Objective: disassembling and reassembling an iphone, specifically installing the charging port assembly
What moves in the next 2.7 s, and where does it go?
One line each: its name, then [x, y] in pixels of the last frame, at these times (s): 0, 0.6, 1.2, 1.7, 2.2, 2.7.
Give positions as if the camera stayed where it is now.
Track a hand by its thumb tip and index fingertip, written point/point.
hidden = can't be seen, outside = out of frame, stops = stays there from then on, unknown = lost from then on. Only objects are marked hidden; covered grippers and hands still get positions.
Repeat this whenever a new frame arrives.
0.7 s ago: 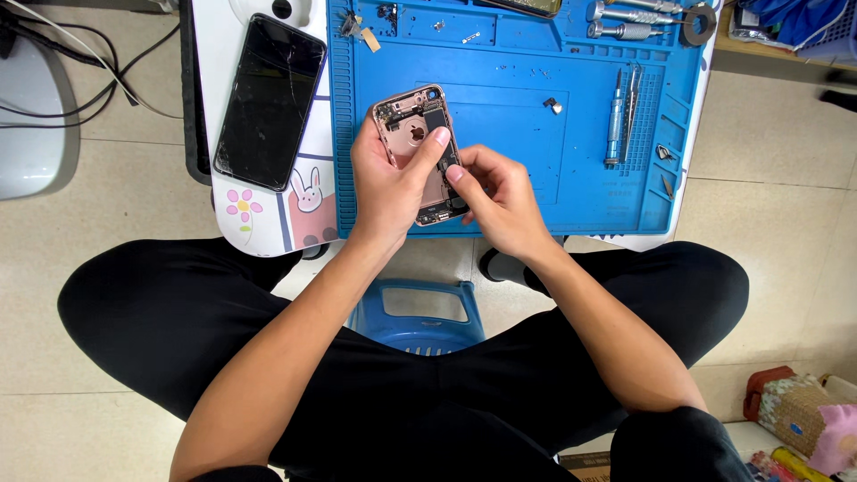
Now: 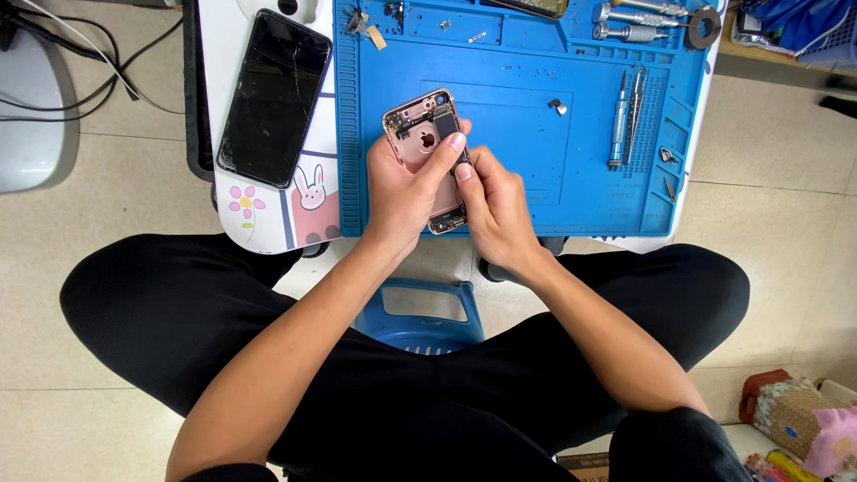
rose gold iPhone rear housing: [435, 161] [440, 164] [461, 170] [464, 182] [462, 194] [465, 193]
narrow black logic board: [454, 151] [459, 154] [471, 169] [481, 182] [479, 185] [490, 193]
left hand: [466, 139]/[456, 118] [474, 141]/[465, 125] [491, 165]/[490, 157] [488, 180]/[473, 139] [458, 183]/[455, 144] [474, 188]/[474, 138]
right hand: [469, 165]/[457, 183] [470, 171]/[458, 191] [505, 158]/[501, 119] [499, 148]/[511, 117] [470, 175]/[488, 142] [496, 160]/[504, 151]

